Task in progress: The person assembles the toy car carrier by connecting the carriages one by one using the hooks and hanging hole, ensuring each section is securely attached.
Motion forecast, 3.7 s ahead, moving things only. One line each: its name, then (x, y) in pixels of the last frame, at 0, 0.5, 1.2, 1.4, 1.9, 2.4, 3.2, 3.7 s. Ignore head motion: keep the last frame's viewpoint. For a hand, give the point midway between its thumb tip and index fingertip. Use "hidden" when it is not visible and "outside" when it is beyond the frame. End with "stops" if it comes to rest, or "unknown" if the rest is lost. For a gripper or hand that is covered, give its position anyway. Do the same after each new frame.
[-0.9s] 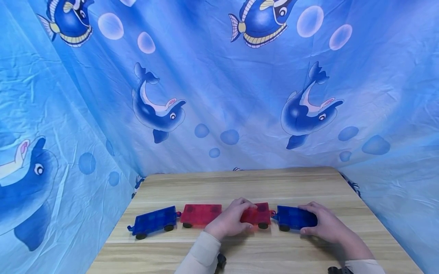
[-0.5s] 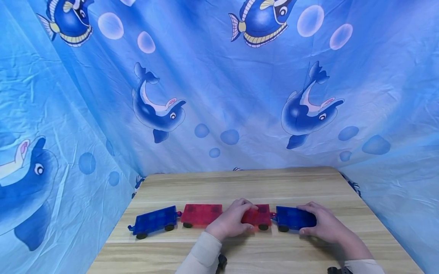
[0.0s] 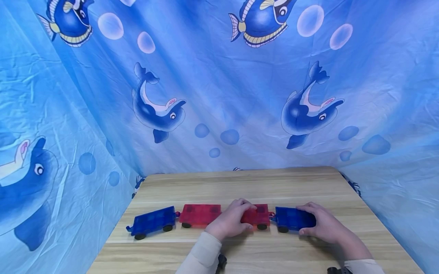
blue toy carriage: (154, 221) (154, 221) (154, 221) (154, 221) (154, 221) (154, 221) (159, 221) (163, 220)
red toy carriage: (201, 215) (200, 216) (200, 215) (200, 215) (200, 216) (201, 217) (205, 217) (211, 219)
red toy carriage: (249, 215) (248, 215) (248, 217) (248, 218) (249, 219) (250, 219) (255, 219) (260, 220)
blue toy carriage: (297, 220) (296, 220) (297, 219) (297, 220) (297, 219) (300, 219) (303, 219) (308, 219)
left hand: (252, 219) (251, 220) (250, 222) (250, 223) (251, 225) (251, 225) (246, 222) (215, 219)

